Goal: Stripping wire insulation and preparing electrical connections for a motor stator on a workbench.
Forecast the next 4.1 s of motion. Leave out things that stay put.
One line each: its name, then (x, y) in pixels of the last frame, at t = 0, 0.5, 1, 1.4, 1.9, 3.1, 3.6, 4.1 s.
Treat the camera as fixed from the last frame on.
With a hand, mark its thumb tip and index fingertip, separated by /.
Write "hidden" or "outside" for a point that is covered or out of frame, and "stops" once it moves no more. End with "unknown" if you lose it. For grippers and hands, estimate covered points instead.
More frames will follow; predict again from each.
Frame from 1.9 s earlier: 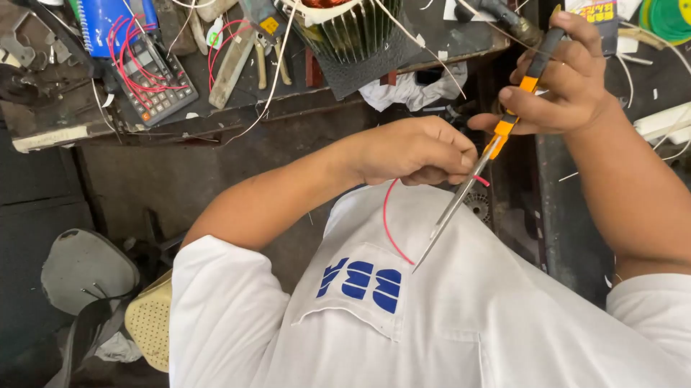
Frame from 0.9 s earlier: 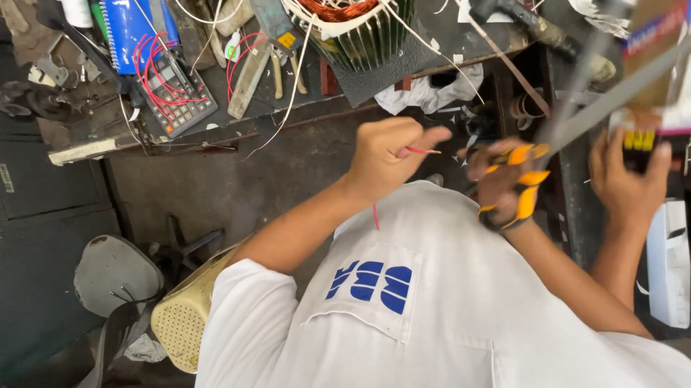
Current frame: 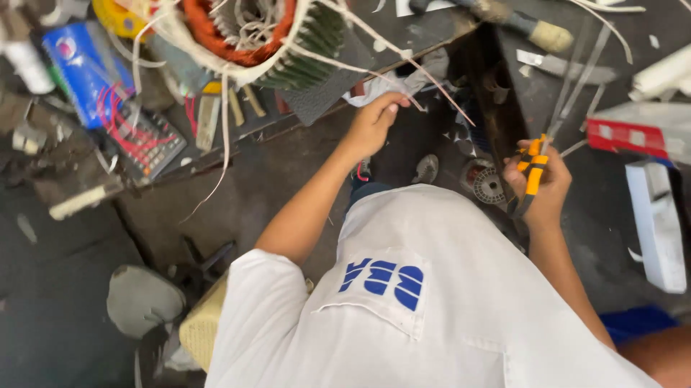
orange and black scissors: (543, 145) (512, 104) (468, 137) (434, 131) (438, 134) (492, 116) (414, 177) (394, 156)
short red wire: (363, 151) (212, 148) hidden hidden hidden hidden hidden hidden
short red wire: hidden hidden hidden hidden hidden (339, 174) (265, 179) (297, 142)
left hand: (394, 105)/(406, 102) (206, 110)/(205, 102) (149, 83)/(140, 66) (120, 90)/(112, 87) (128, 92)/(124, 88) (343, 172)/(357, 167) (277, 161)/(289, 152) (311, 129)/(318, 120)
right hand: (509, 166)/(519, 146) (484, 125)/(489, 114) (438, 151)/(453, 145) (409, 146)/(421, 139) (413, 148)/(427, 136) (455, 143)/(467, 115) (428, 237)/(400, 181) (387, 210)/(385, 161)

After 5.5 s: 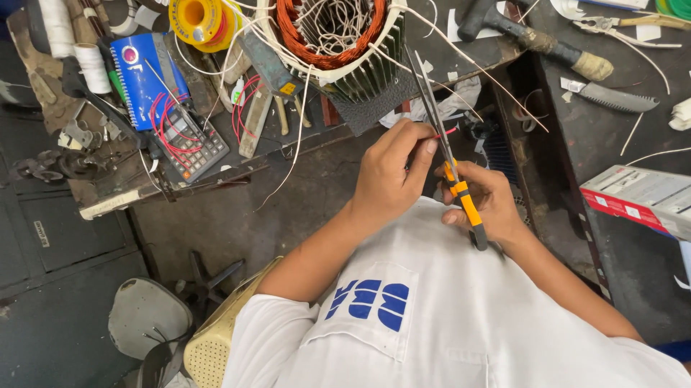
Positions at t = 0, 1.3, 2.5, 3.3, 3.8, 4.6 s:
orange and black scissors: (451, 167) (468, 154) (487, 158) (475, 162) (580, 123) (566, 141)
short red wire: (419, 145) (409, 195) (388, 218) (449, 185) (414, 159) (219, 207)
left hand: (430, 140)/(437, 141) (446, 151)/(452, 156) (452, 190)/(443, 199) (463, 191)/(447, 181) (454, 125)/(425, 160) (171, 173)/(184, 163)
right hand: (441, 221)/(439, 173) (448, 161)/(466, 131) (477, 145)/(502, 115) (456, 183)/(465, 139) (562, 157)/(516, 127) (546, 125)/(562, 109)

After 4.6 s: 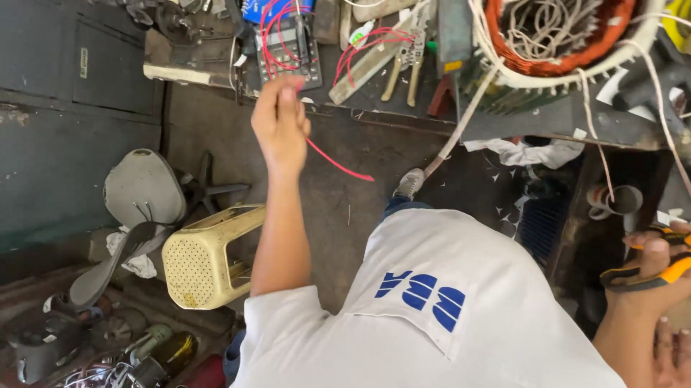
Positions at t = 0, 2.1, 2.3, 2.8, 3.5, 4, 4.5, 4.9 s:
orange and black scissors: (661, 259) (621, 351) (516, 269) (477, 266) (385, 219) (403, 208) (411, 209) (382, 218)
short red wire: hidden (376, 170) (423, 203) (431, 253) (340, 205) (356, 201) (360, 209) (332, 265)
left hand: (288, 88)/(303, 85) (387, 152)/(395, 152) (436, 201)/(442, 198) (450, 247)/(456, 245) (357, 199)/(359, 194) (372, 191)/(374, 188) (374, 201)/(381, 199) (342, 228)/(348, 239)
right hand: (654, 235)/(673, 228) outside/(573, 300) (516, 339)/(504, 267) (473, 325)/(461, 271) (375, 271)/(377, 225) (402, 263)/(394, 216) (408, 259)/(406, 214) (376, 226)/(376, 192)

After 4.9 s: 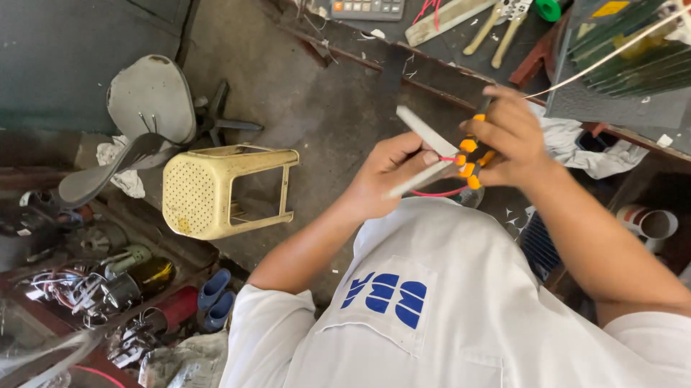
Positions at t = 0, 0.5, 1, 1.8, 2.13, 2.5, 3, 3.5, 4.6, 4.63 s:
orange and black scissors: (462, 160) (470, 159) (439, 154) (468, 143) (461, 152) (449, 156) (470, 137) (514, 213) (510, 217) (510, 217)
short red wire: (412, 190) (378, 224) (408, 153) (351, 220) (378, 224) (381, 180) (360, 187) outside hidden hidden
left hand: (438, 150)/(442, 164) (432, 194)/(412, 198) (407, 141)/(418, 145) (435, 169)/(428, 177) (447, 181)/(441, 157) (425, 141)/(398, 159) (403, 121)/(399, 120) outside outside outside
right hand: (454, 167)/(464, 129) (454, 124)/(475, 106) (414, 192)/(431, 149) (465, 131)/(472, 99) (446, 163)/(448, 128) (451, 167)/(445, 132) (451, 177)/(457, 138) (501, 236)/(513, 213) (499, 239)/(514, 222) (500, 239)/(515, 222)

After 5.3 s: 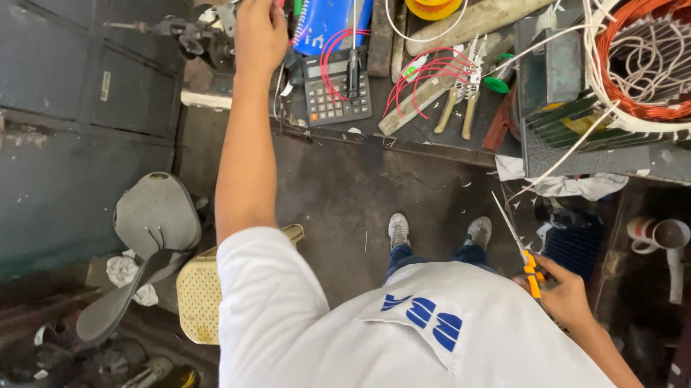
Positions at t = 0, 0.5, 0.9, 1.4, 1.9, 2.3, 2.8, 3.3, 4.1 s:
orange and black scissors: (526, 257) (458, 215) (460, 220) (462, 224) (462, 225) (457, 227) (471, 227) (464, 238) (449, 246)
short red wire: (280, 4) (401, 198) (405, 221) (417, 224) (414, 233) (416, 248) (415, 295) (398, 326) (373, 336)
left hand: (274, 13)/(278, 13) (416, 190)/(422, 183) (422, 210)/(432, 201) (435, 213)/(441, 209) (432, 215)/(438, 219) (431, 224)/(435, 230) (447, 259)/(437, 271) (441, 288)/(420, 295) (423, 301)/(429, 305)
right hand: (516, 280)/(527, 257) (455, 258)/(449, 232) (457, 267)/(450, 231) (457, 270)/(454, 237) (459, 270)/(454, 237) (452, 272)/(453, 240) (484, 228)/(468, 190) (464, 238)/(453, 202) (419, 207)/(440, 208)

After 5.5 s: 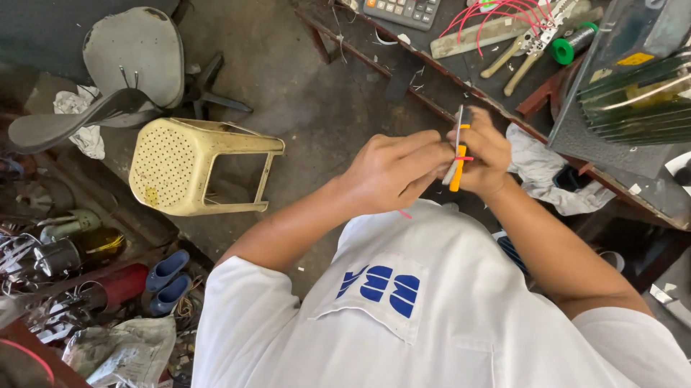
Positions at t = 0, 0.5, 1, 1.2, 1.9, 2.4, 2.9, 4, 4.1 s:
orange and black scissors: (459, 157) (474, 161) (485, 159) (478, 165) (473, 144) (455, 150) (464, 151) (485, 162) (479, 184)
short red wire: (402, 189) (368, 203) (362, 211) (376, 208) (366, 168) (371, 184) (381, 185) (397, 154) (398, 139)
left hand: (438, 159)/(454, 159) (444, 181)/(428, 185) (459, 169)/(445, 181) (464, 183)/(471, 162) (420, 121)/(377, 135) (413, 129)/(422, 134) (424, 139)/(428, 148) (447, 93)/(440, 97) (453, 75)/(466, 75)
right hand: (436, 172)/(451, 138) (461, 140)/(486, 120) (477, 150)/(492, 123) (470, 157)/(476, 133) (445, 178)/(455, 146) (442, 165)/(452, 135) (457, 145)/(463, 131) (469, 188)/(488, 163) (484, 214)/(496, 186)

